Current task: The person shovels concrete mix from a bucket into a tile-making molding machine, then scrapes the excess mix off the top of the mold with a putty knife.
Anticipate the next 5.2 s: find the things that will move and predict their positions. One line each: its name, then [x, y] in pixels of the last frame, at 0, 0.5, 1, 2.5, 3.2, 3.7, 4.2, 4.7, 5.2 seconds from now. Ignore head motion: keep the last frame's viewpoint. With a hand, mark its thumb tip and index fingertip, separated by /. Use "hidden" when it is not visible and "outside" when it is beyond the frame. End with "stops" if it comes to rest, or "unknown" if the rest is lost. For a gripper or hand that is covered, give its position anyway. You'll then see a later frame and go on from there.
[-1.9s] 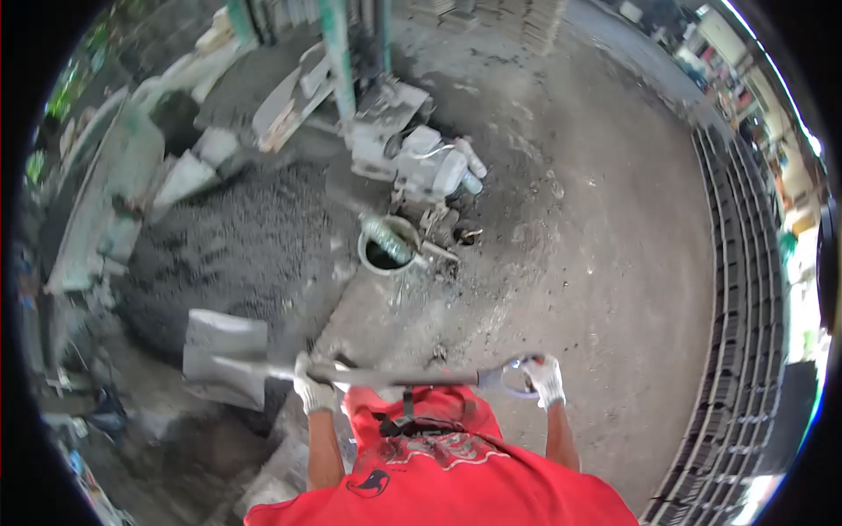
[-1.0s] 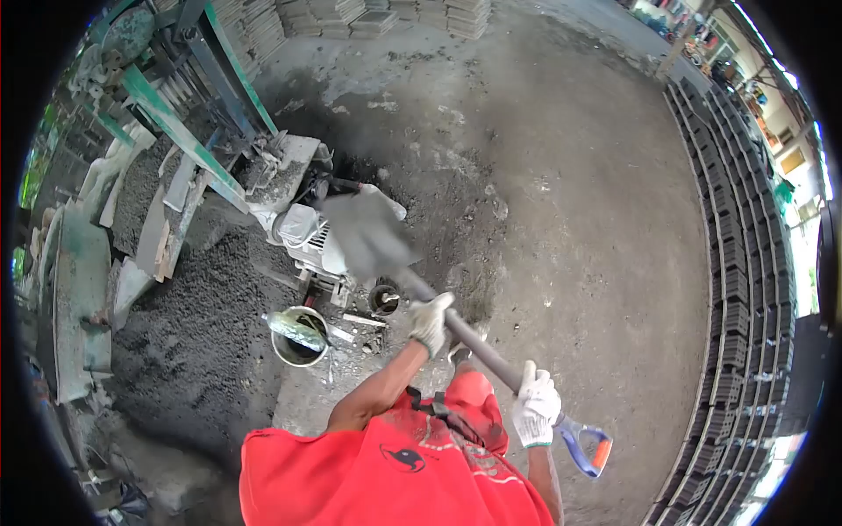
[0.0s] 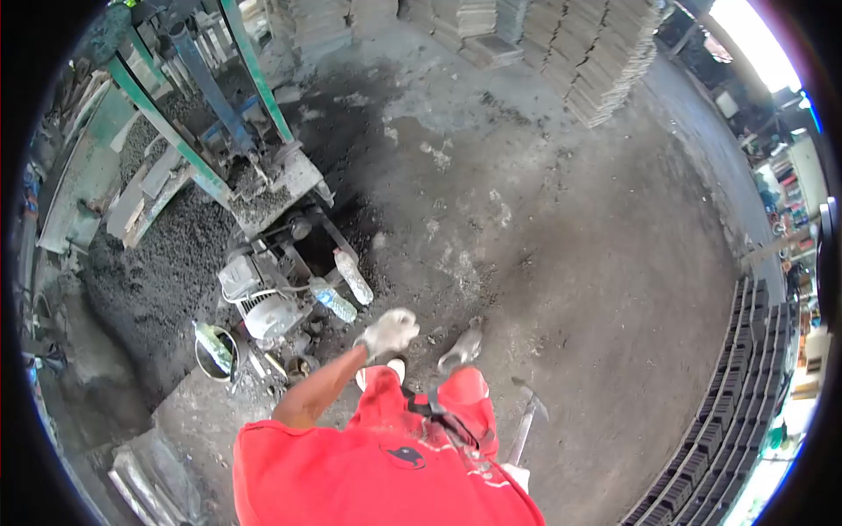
metal shovel with blue and orange D-handle: [521, 437] [577, 299] [549, 180] [399, 26] [351, 15] [358, 24] [361, 28] [388, 22] [388, 23]
left hand: [415, 332]/[411, 330] [429, 299]/[424, 305] [419, 204]/[419, 209] [392, 41]/[394, 42] [352, 24]/[354, 25] [367, 27]/[369, 28] [365, 34]/[367, 37] [397, 22]/[398, 26] [396, 27]/[397, 29]
right hand: [500, 466]/[501, 466] [575, 333]/[574, 334] [558, 205]/[559, 206] outside outside outside [394, 4]/[397, 6] outside outside/[427, 1]

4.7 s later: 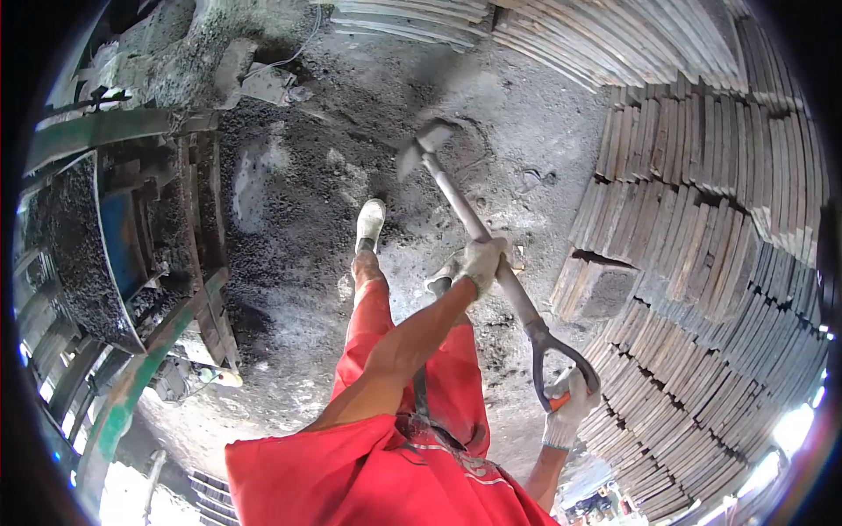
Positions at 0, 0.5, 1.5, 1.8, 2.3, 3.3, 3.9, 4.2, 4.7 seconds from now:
metal shovel with blue and orange D-handle: [479, 237] [482, 230] [468, 251] [453, 265] [324, 266] [420, 186] [490, 243] [450, 215] [513, 242]
left hand: [505, 241]/[499, 244] [496, 231]/[492, 235] [492, 241]/[488, 246] [484, 256]/[485, 264] [344, 239]/[348, 243] [432, 174]/[434, 180] [509, 238]/[507, 246] [454, 198]/[453, 201] [529, 237]/[526, 242]
right hand: [574, 372]/[574, 368] [565, 354]/[565, 348] [587, 351]/[589, 344] [596, 371]/[600, 360] [428, 332]/[438, 324] [536, 279]/[538, 271] [593, 350]/[592, 345] [556, 295]/[557, 295] [610, 342]/[611, 336]

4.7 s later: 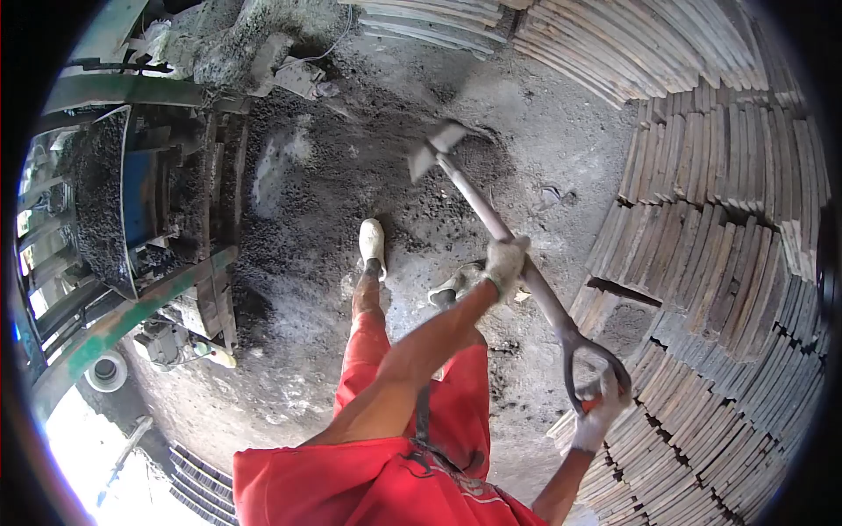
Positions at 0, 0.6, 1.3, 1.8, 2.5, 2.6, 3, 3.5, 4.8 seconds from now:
metal shovel with blue and orange D-handle: [505, 241] [520, 262] [530, 277] [443, 260] [438, 299] [433, 322] [449, 268] [445, 231] [319, 380]
left hand: [527, 240]/[525, 246] [541, 263]/[537, 270] [545, 270]/[542, 278] [435, 213]/[434, 220] [445, 305]/[444, 304] [441, 333]/[439, 334] [456, 280]/[453, 280] [459, 245]/[455, 245] [320, 379]/[325, 385]
right hand: [608, 368]/[611, 363] [605, 398]/[609, 392] [619, 399]/[629, 387] [530, 476]/[531, 465] [409, 455]/[410, 455] [396, 464]/[395, 464] [417, 403]/[417, 406] [409, 381]/[410, 384] [476, 469]/[487, 461]

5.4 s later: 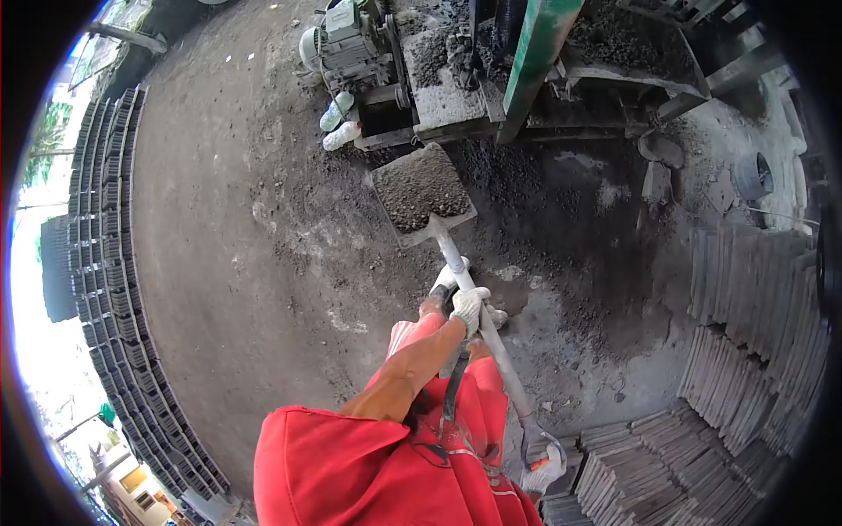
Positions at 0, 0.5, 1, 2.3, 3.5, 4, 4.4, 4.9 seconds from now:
metal shovel with blue and orange D-handle: [470, 292] [480, 306] [484, 277] [630, 387] [596, 336] [550, 245] [615, 174] [532, 180]
left hand: [488, 290]/[483, 295] [499, 309]/[494, 313] [489, 268]/[482, 271] [612, 388]/[608, 391] [600, 332]/[593, 316] [523, 255]/[520, 223] [587, 164]/[583, 155] [465, 205]/[458, 198]
right hand: [550, 448]/[552, 446] [542, 466]/[547, 467] [480, 413]/[493, 406] [590, 418]/[592, 419] [574, 341]/[588, 322] [528, 266]/[530, 249] [609, 186]/[611, 176] [520, 198]/[521, 193]

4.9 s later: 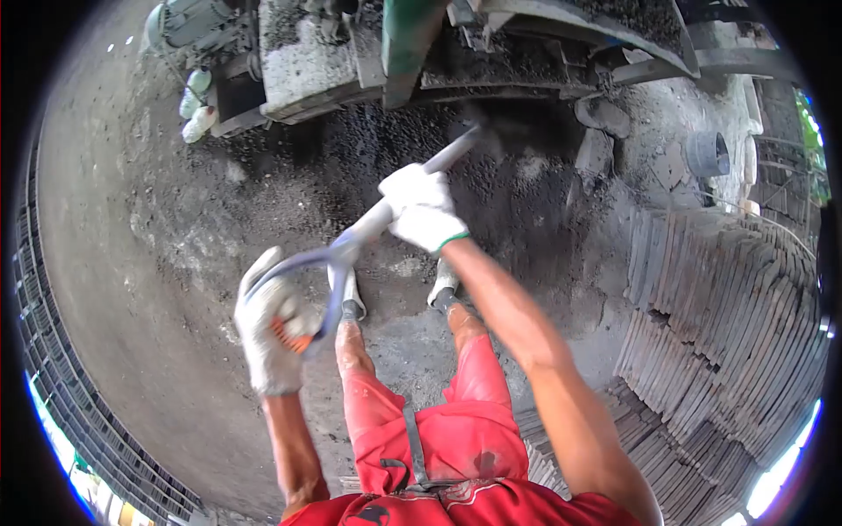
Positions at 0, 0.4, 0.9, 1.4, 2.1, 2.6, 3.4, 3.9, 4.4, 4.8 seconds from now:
metal shovel with blue and orange D-handle: [408, 192] [330, 255] [495, 238] [258, 291] [470, 346] [177, 263] [405, 374] [371, 344] [361, 372] [312, 296]
left hand: [275, 281]/[274, 255] [190, 443]/[177, 384] [428, 286]/[424, 261] [130, 408]/[125, 367] [418, 385]/[417, 359] [68, 309]/[73, 278] [413, 359]/[411, 362] [384, 345]/[384, 348] [374, 376]/[376, 379] [328, 293]/[326, 299]
right hand: [396, 210]/[398, 201] [308, 295]/[309, 285] [495, 253]/[496, 228] [247, 318]/[247, 306] [458, 347]/[477, 322] [198, 277]/[205, 235] [447, 514]/[464, 492] [418, 468]/[418, 466] [428, 496]/[433, 490] [370, 436]/[368, 434]

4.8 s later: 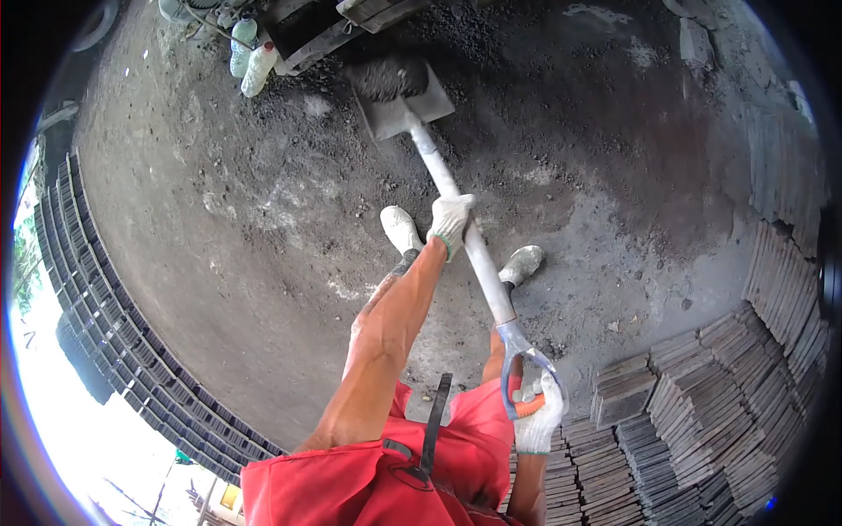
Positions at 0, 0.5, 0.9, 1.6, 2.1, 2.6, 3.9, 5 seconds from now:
metal shovel with blue and orange D-handle: [455, 204] [502, 255] [529, 225] [463, 167] [510, 165] [509, 162] [472, 100] [498, 202]
left hand: [473, 201]/[470, 208] [520, 265]/[521, 271] [548, 232]/[546, 235] [489, 174]/[486, 181] [530, 172]/[528, 180] [515, 160]/[514, 169] [476, 95]/[476, 100] [508, 185]/[501, 185]
right hand: [548, 380]/[543, 379] [572, 424]/[576, 415] [593, 417]/[592, 410] [555, 381]/[554, 370] [583, 368]/[582, 356] [591, 377]/[600, 343] [547, 213]/[547, 194] [589, 373]/[598, 370]

